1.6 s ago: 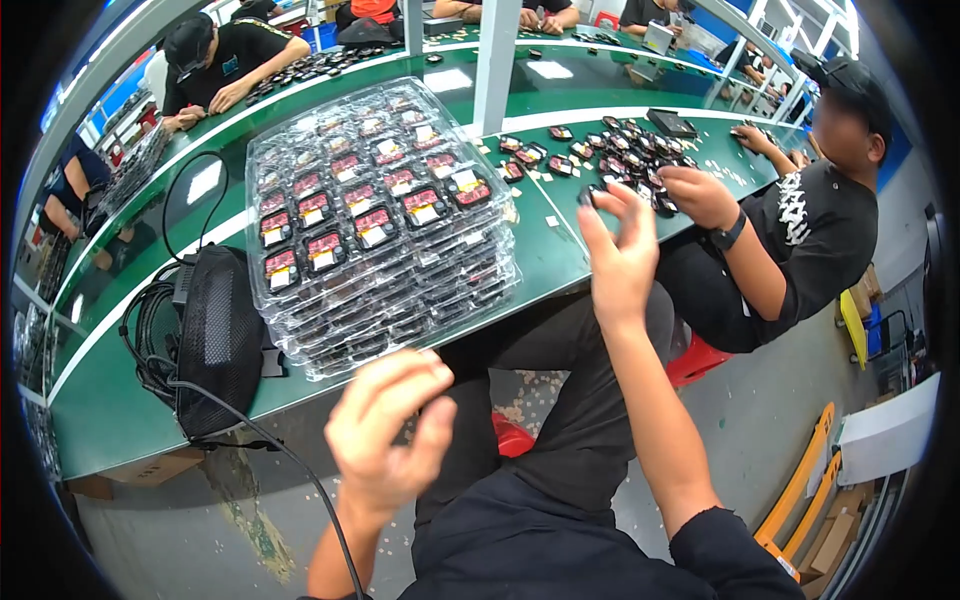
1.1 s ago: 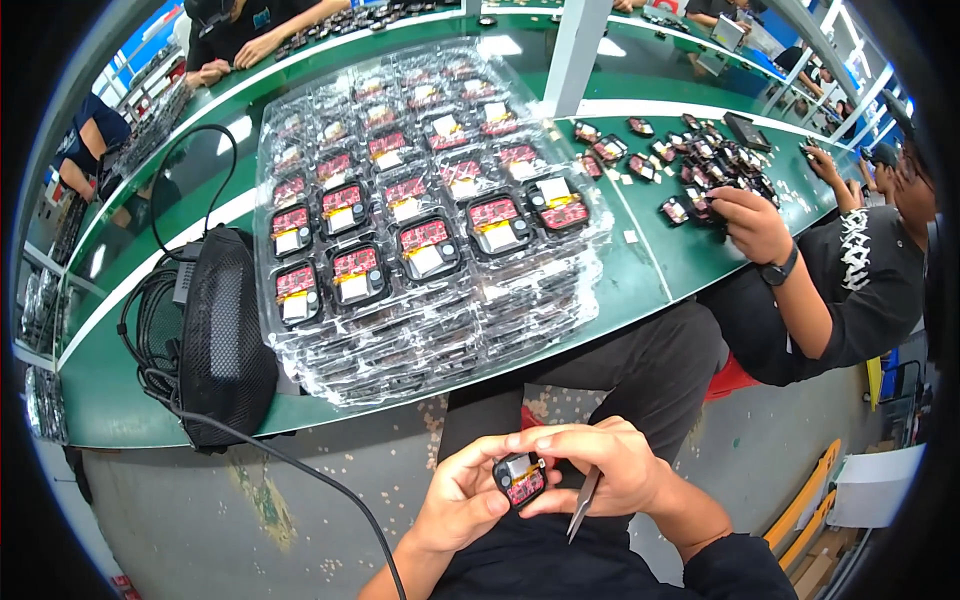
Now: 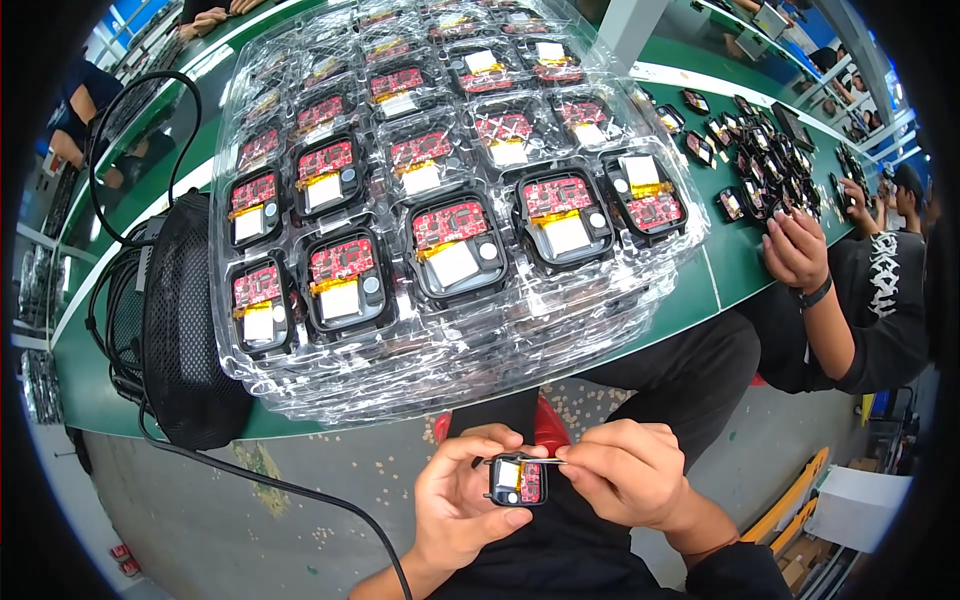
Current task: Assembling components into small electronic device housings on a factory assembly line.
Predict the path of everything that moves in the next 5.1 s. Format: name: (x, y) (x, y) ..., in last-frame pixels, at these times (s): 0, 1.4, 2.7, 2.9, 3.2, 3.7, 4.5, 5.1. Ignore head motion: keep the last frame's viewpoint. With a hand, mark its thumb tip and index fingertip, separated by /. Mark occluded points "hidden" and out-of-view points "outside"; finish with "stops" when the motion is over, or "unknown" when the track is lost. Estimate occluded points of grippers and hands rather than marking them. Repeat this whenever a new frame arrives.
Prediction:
metal tweezers: (546, 460) (589, 449) (635, 185) (649, 217) (677, 254) (694, 503) (605, 451) (566, 417)
black housing with red circuit board: (518, 480) (535, 500) (434, 193) (419, 145) stops
black housing with red circuit board: hidden hidden (644, 153) (652, 193) (676, 237) (648, 469) (556, 440) (546, 441)
left hand: (530, 518)/(496, 448) (557, 542)/(520, 470) (468, 232)/(425, 169) (463, 242)/(419, 176) (465, 252)/(424, 181) (610, 500)/(590, 428) (579, 465)/(529, 423) (554, 488)/(511, 393)
right hand: (561, 465)/(568, 450) (598, 439)/(607, 434) (627, 190)/(645, 159) (639, 219)/(657, 206) (663, 258)/(683, 240) (612, 497)/(671, 435) (560, 496)/(572, 415) (590, 415)/(596, 409)

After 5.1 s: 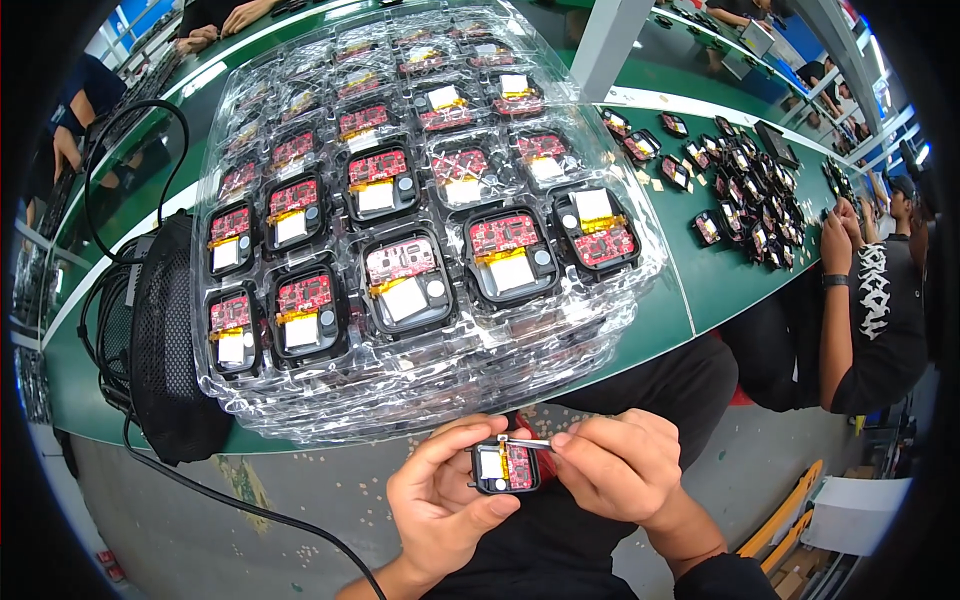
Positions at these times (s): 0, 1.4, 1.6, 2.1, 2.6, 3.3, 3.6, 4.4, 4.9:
metal tweezers: (533, 442) (582, 530) (596, 539) (467, 192) (673, 45) (520, 119) (566, 186) (630, 527) (579, 474)
black housing with red circuit board: (506, 466) (537, 477) (536, 495) (456, 157) (473, 161) stops
black housing with red circuit board: hidden hidden hidden hidden hidden (525, 128) (538, 178) (581, 491) (545, 490)
black housing with red circuit board: hidden hidden hidden hidden hidden hidden (566, 153) (598, 167) (598, 167)
left hand: (515, 511)/(477, 419) (540, 498)/(528, 493) (542, 493)/(480, 530) (567, 514)/(530, 504) (515, 503)/(501, 479) (500, 490)/(484, 450) (495, 489)/(482, 454) (574, 534)/(553, 438) (543, 537)/(512, 449)
right hand: (558, 441)/(561, 436) (544, 530)/(563, 494) (555, 498)/(564, 481) (540, 195)/(508, 182) (681, 86)/(648, 43) (529, 146)/(522, 125) (584, 206)/(577, 178) (578, 526)/(613, 471) (580, 478)/(594, 460)

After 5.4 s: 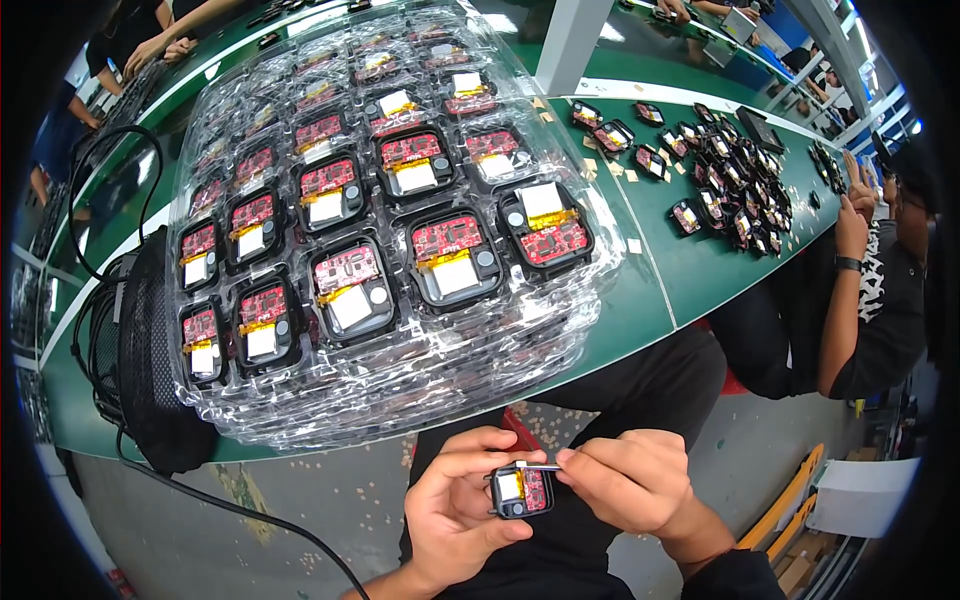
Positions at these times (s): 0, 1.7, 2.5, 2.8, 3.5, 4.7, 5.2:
metal tweezers: (545, 466) (526, 164) hidden hidden (579, 219) (580, 472) (563, 478)
black housing with red circuit board: (521, 489) (496, 131) (498, 138) (490, 142) (503, 139) stops
black housing with red circuit board: (565, 161) (565, 161) (565, 161) (565, 161) (577, 204) (495, 487) (490, 487)
left hand: (533, 534)/(504, 457) (575, 533)/(535, 512) (576, 532)/(542, 499) (573, 532)/(542, 498) (544, 533)/(513, 495) (530, 508)/(495, 449) (534, 522)/(482, 464)
right hand: (567, 471)/(566, 456) (570, 164)/(537, 142) (648, 239)/(525, 135) (626, 240)/(527, 160) (569, 229)/(577, 203) (519, 493)/(513, 459) (528, 502)/(505, 465)

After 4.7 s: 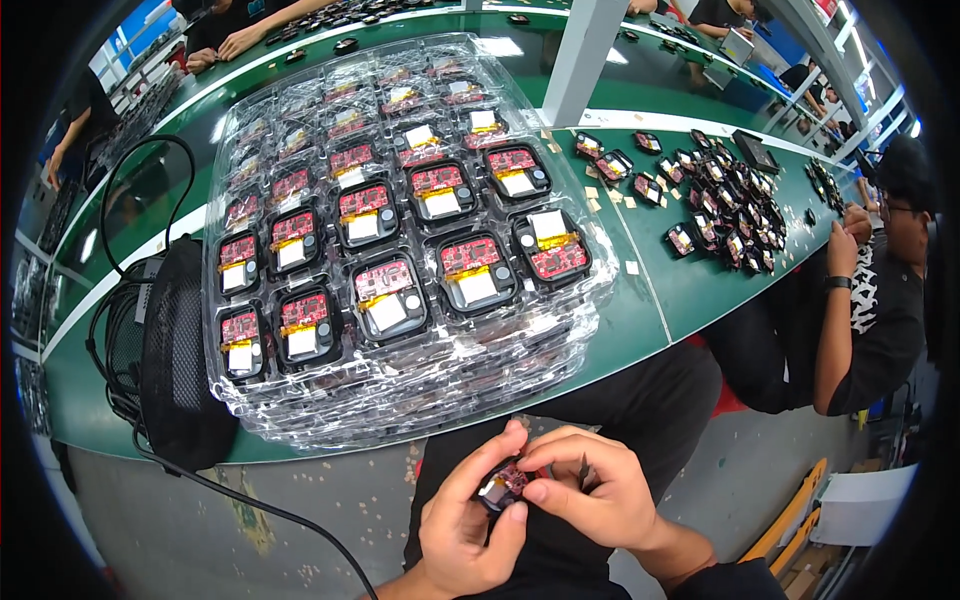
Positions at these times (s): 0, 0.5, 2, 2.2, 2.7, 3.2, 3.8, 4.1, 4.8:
metal tweezers: (583, 472) (568, 477) (516, 464) (518, 467) (637, 338) (602, 193) (618, 258) (617, 257) (604, 535)
black housing with red circuit board: (504, 486) (500, 485) (501, 484) (504, 486) (413, 524) (219, 204) (251, 198) (247, 207) (240, 195)
black housing with red circuit board: (610, 168) (610, 168) (610, 168) (610, 168) (610, 168) (608, 179) (626, 245) (628, 246) (565, 512)
left hand: (536, 508)/(505, 448) (540, 520)/(493, 463) (521, 518)/(491, 446) (524, 519)/(493, 449) (452, 574)/(374, 466) (213, 198)/(207, 149) (246, 189)/(241, 173) (245, 203)/(246, 187) (534, 571)/(495, 444)
right hand: (526, 492)/(521, 460) (535, 499)/(513, 465) (531, 472)/(533, 458) (532, 474)/(534, 460) (619, 345)/(627, 319) (594, 203)/(612, 176) (617, 266)/(630, 250) (618, 267)/(632, 256) (542, 556)/(586, 466)

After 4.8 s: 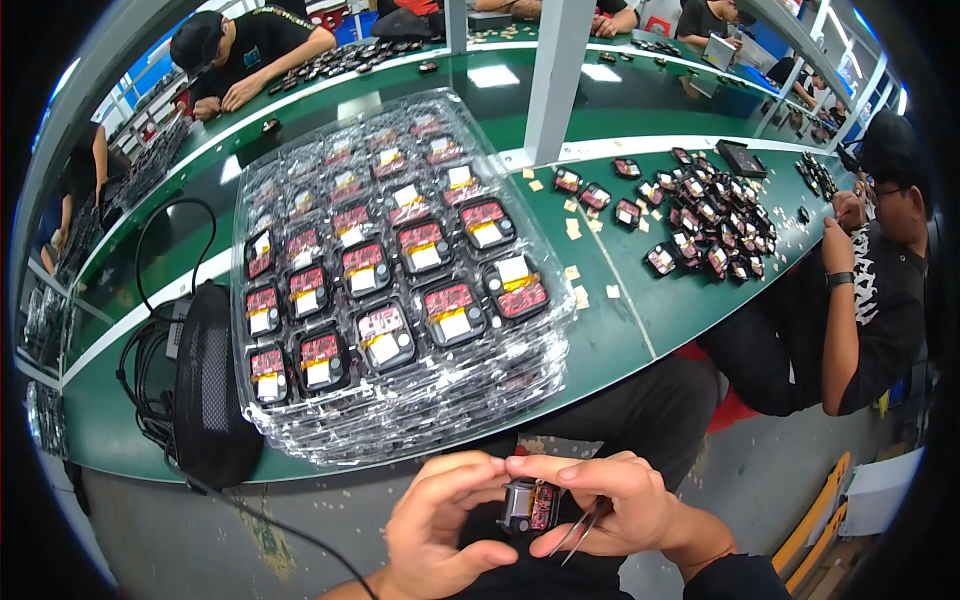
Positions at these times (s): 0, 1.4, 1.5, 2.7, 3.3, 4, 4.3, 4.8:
metal tweezers: (578, 532) (522, 482) (522, 484) (516, 487) (637, 279) (639, 285) (631, 307) (598, 504)
black housing with red circuit board: (530, 505) (490, 499) (489, 500) (493, 503) (278, 318) (306, 239) (303, 231) (303, 231)
black housing with red circuit board: (660, 259) (660, 259) (660, 259) (660, 259) (645, 266) (635, 273) (630, 293) (539, 494)
left hand: (511, 561)/(481, 454) (494, 537)/(471, 465) (492, 538)/(469, 467) (495, 533)/(478, 472) (251, 315)/(256, 271) (300, 237)/(300, 215) (347, 321)/(340, 292) (532, 540)/(528, 463)
right hand: (527, 554)/(554, 469) (538, 488)/(540, 471) (540, 489)/(542, 472) (543, 481)/(538, 476) (634, 288)/(649, 276) (634, 287)/(646, 278) (622, 310)/(654, 273) (541, 537)/(570, 469)

